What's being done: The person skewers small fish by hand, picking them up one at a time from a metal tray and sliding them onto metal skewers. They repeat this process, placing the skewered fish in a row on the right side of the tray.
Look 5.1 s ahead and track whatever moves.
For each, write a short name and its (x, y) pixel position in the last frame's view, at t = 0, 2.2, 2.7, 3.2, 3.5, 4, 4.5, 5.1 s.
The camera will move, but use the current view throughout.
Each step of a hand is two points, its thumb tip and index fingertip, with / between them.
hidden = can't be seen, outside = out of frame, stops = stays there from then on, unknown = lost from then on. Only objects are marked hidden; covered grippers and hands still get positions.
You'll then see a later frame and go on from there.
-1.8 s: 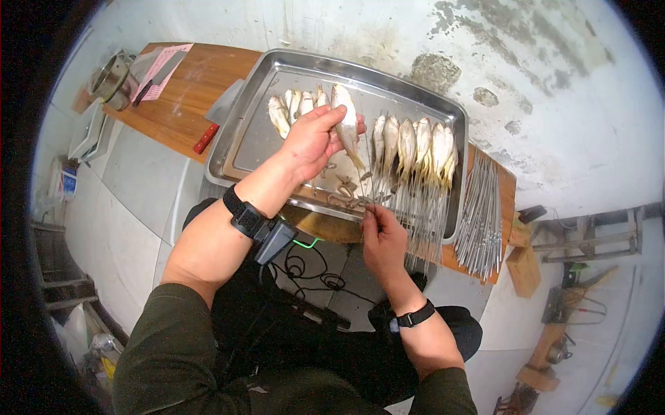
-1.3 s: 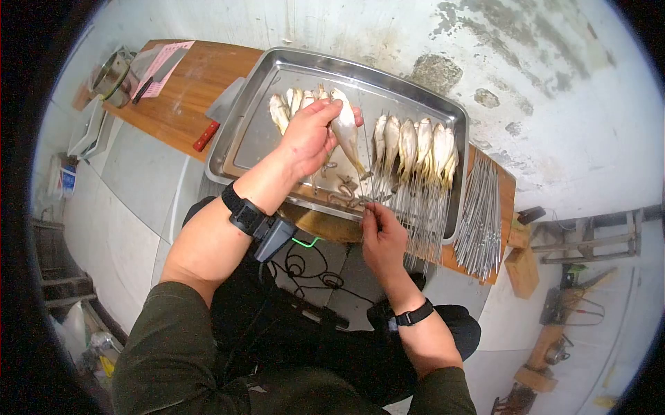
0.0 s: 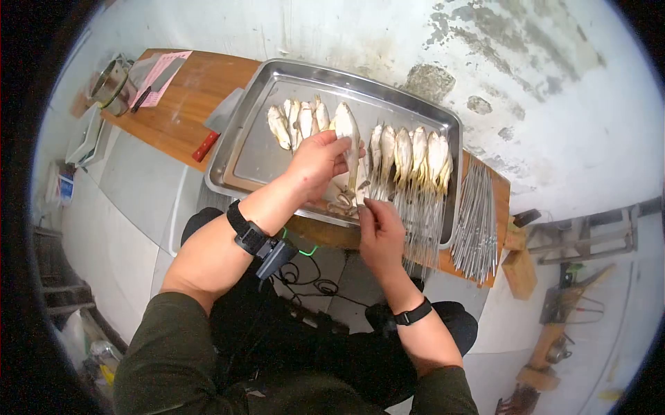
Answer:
small pale yellow-tailed fish: (348, 137) (332, 105) stops
thin metal skewer: (365, 176) (352, 177) stops
left hand: (348, 139)/(357, 139) (336, 116)/(341, 107) stops
right hand: (367, 207)/(368, 200) (374, 238)/(371, 227) (371, 237)/(369, 228) (370, 239)/(367, 229) stops

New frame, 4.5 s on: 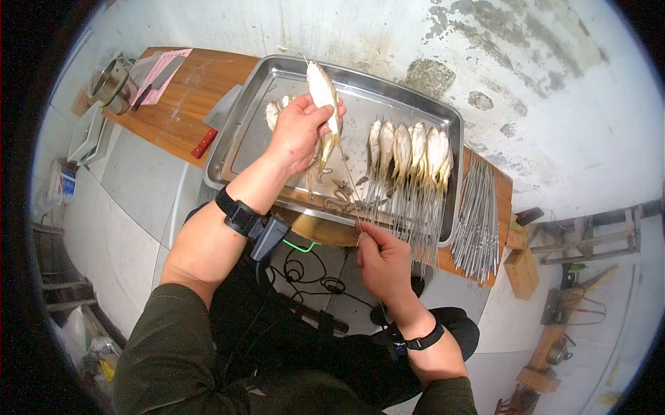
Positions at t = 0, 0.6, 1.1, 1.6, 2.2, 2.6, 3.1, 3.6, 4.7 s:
right hand: (362, 233)/(358, 225) (362, 236)/(359, 225) (361, 237)/(358, 226) (362, 235)/(359, 225) (362, 236)/(359, 225) (360, 234)/(359, 223) (363, 227)/(363, 215) (359, 225)/(360, 216) (354, 218)/(356, 205)

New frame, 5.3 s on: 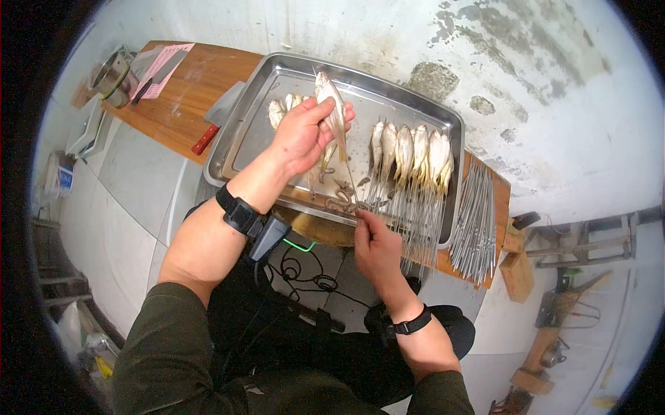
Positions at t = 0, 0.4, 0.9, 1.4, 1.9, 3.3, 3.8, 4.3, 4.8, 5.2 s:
small pale yellow-tailed fish: (331, 107) (334, 108) (334, 114) (329, 118) (338, 130) (371, 137) (377, 143) stops
thin metal skewer: (350, 177) (352, 178) (351, 181) (346, 185) (346, 191) (376, 190) stops
left hand: (329, 99)/(340, 101) (333, 101)/(345, 103) (330, 100)/(341, 103) (323, 93)/(336, 96) (333, 103)/(345, 108) (333, 110)/(336, 117) (312, 95)/(318, 99) (274, 85)/(278, 90) (316, 156)/(302, 152) (313, 157)/(300, 150)
right hand: (361, 221)/(362, 212) (362, 220)/(361, 212) (360, 216)/(361, 208) (354, 214)/(356, 204) (351, 211)/(352, 200) (375, 216)/(381, 206) (394, 196)/(399, 191) (465, 229)/(465, 231) (433, 241)/(437, 239) (430, 231)/(435, 228)

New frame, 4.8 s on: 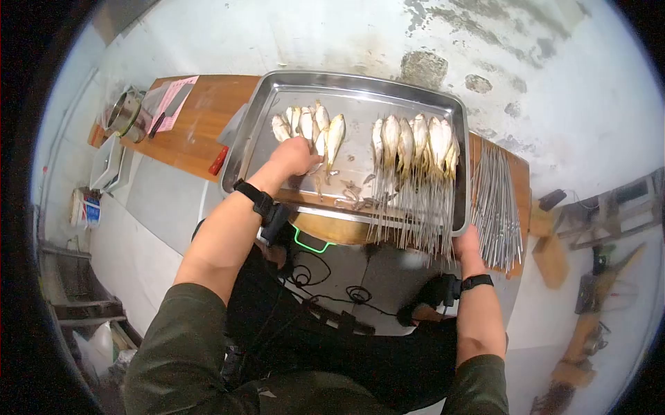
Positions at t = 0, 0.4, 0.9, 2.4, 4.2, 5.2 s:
small pale yellow-tailed fish: (320, 147) (319, 149) (314, 154) (327, 123) (329, 115) (334, 119)
thin metal skewer: hidden hidden hidden (380, 214) (367, 188) (367, 184)
left hand: (318, 160)/(306, 158) (317, 161)/(305, 157) (309, 159)/(308, 156) (323, 126)/(324, 118) (329, 116)/(332, 106) (336, 122)/(340, 113)
right hand: (451, 231)/(457, 229) (447, 221)/(453, 218) (451, 212)/(448, 211) (378, 214)/(380, 215) (373, 213)/(372, 211) (372, 210)/(372, 208)

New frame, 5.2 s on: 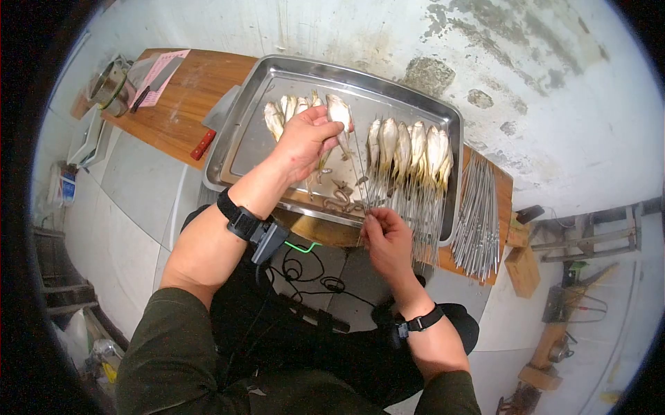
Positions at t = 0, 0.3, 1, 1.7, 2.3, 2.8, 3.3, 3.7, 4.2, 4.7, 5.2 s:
small pale yellow-tailed fish: (340, 119) (337, 118) (340, 117) (336, 112) (339, 115) (340, 122) (340, 129) (337, 131) (345, 140) (342, 137) (342, 125)
thin metal skewer: (365, 190) (362, 186) (361, 182) (360, 180) (360, 179) (360, 179) (361, 177) stops
left hand: (344, 124)/(348, 114) (338, 120)/(344, 113) (340, 120)/(348, 115) (337, 117)/(342, 110) (336, 116)/(344, 112) (333, 111)/(344, 113) (332, 110)/(344, 114) (330, 108)/(342, 112) (338, 115)/(349, 119) (337, 112)/(348, 117) (345, 130)/(354, 132)
right hand: (368, 217)/(367, 215) (364, 215)/(364, 212) (362, 209)/(361, 207) (360, 211)/(358, 210) (360, 206)/(358, 205) (360, 204)/(359, 201) (361, 204)/(358, 202) (361, 204)/(357, 202) (361, 199)/(358, 197) stops

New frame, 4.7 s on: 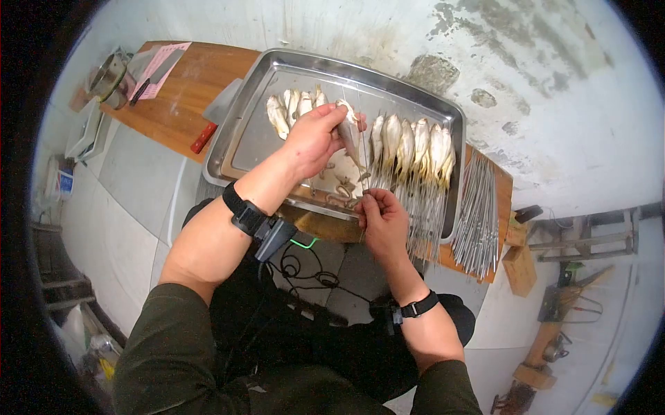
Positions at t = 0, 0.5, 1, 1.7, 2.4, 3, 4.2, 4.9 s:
small pale yellow-tailed fish: (348, 133) (348, 120) (330, 100) (330, 95) (332, 93) (331, 93) (335, 98) (338, 100)
thin metal skewer: (367, 174) (366, 170) (349, 169) stops
left hand: (343, 108)/(355, 113) (352, 126)/(360, 128) (333, 105)/(340, 106) (338, 108)/(344, 101) (340, 109)/(344, 100) (340, 107)/(344, 99) (343, 111)/(349, 105) (344, 110)/(353, 109)
right hand: (366, 196)/(362, 196) (368, 196)/(366, 193) (374, 214)/(377, 200) (370, 221)/(371, 203) (369, 222)/(368, 209) (366, 221)/(365, 209) (367, 216)/(365, 204) (358, 210)/(359, 196)

